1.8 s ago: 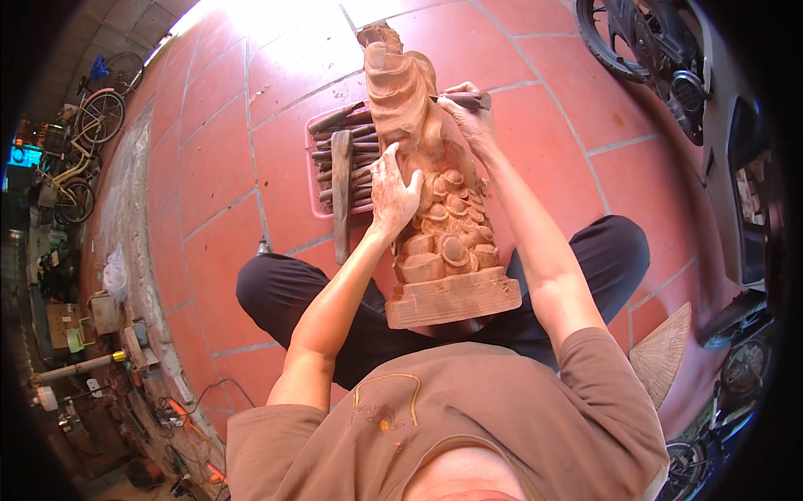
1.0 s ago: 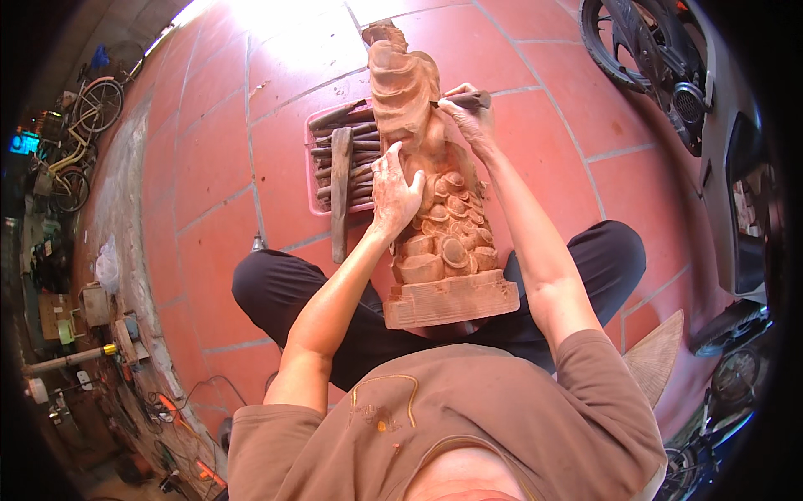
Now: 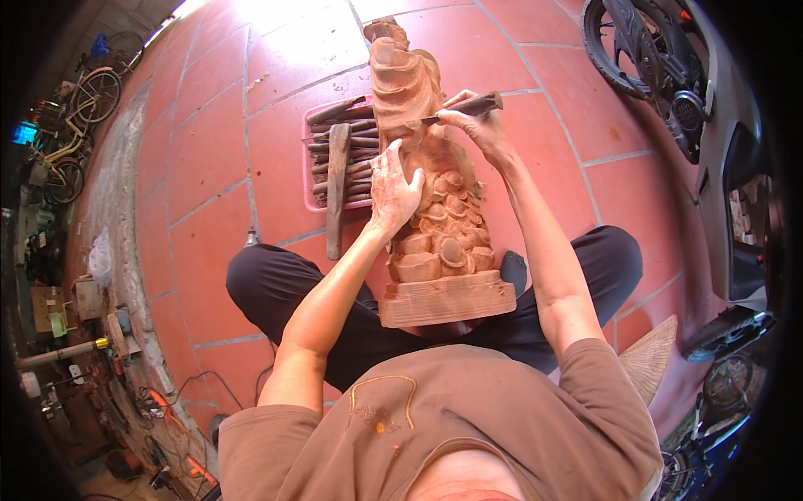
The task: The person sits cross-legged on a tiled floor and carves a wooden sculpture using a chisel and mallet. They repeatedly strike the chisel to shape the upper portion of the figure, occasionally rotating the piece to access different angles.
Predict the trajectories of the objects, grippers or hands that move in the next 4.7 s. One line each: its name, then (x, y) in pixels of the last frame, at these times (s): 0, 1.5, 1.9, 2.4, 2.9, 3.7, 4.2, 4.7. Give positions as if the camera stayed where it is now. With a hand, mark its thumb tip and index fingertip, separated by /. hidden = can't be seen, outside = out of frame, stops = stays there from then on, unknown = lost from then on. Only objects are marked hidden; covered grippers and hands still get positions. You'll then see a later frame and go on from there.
chisel with dark wooden handle: (464, 109) (467, 100) (463, 124) (462, 125) (467, 114) (474, 96) (472, 120) (469, 127)
right hand: (440, 114)/(445, 111) (446, 102)/(451, 98) (437, 122)/(446, 118) (437, 126)/(445, 121) (444, 110)/(452, 108) (451, 94)/(459, 90) (452, 116)/(457, 111) (447, 123)/(455, 117)

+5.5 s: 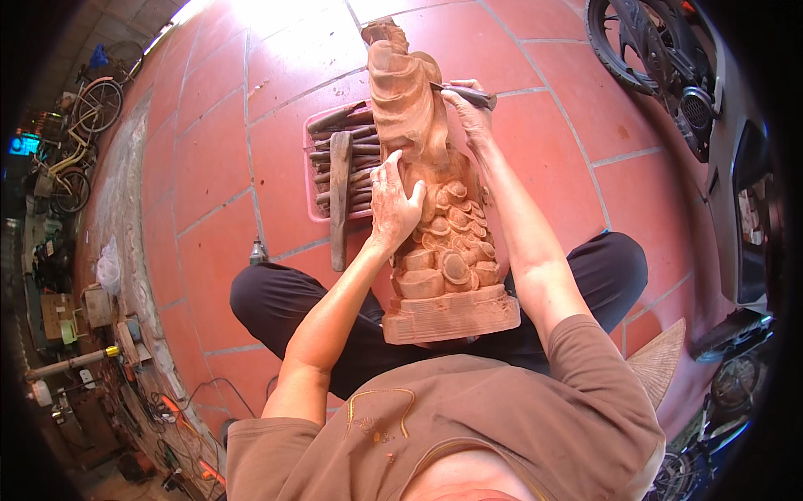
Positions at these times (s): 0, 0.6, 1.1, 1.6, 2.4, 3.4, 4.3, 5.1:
chisel with dark wooden handle: (464, 94) (467, 96) (465, 100) (464, 89) (459, 89) (470, 130) (472, 120) (472, 127)
right hand: (444, 91)/(452, 85) (447, 92)/(456, 87) (445, 98)/(452, 93) (443, 87)/(451, 81) (438, 87)/(446, 83) (447, 123)/(456, 117) (448, 116)/(457, 111) (446, 123)/(455, 117)

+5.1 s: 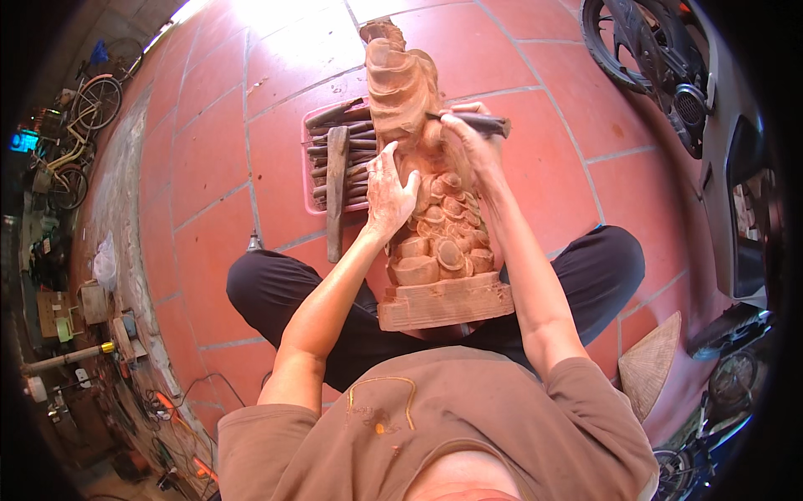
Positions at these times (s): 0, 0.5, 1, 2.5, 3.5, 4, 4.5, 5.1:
chisel with dark wooden handle: (469, 121) (461, 126) (407, 175) (332, 152) (395, 84) (387, 69) (393, 67) (396, 77)
left hand: (415, 173)/(395, 142) (416, 174)/(396, 142) (404, 184)/(406, 152) (354, 140)/(357, 137) (418, 78)/(410, 77) (410, 61)/(403, 65) (417, 61)/(411, 67) (420, 71)/(412, 76)
right hand: (444, 117)/(453, 112) (440, 126)/(447, 121) (400, 189)/(403, 169) (428, 117)/(436, 103) (428, 115)/(425, 107) stops

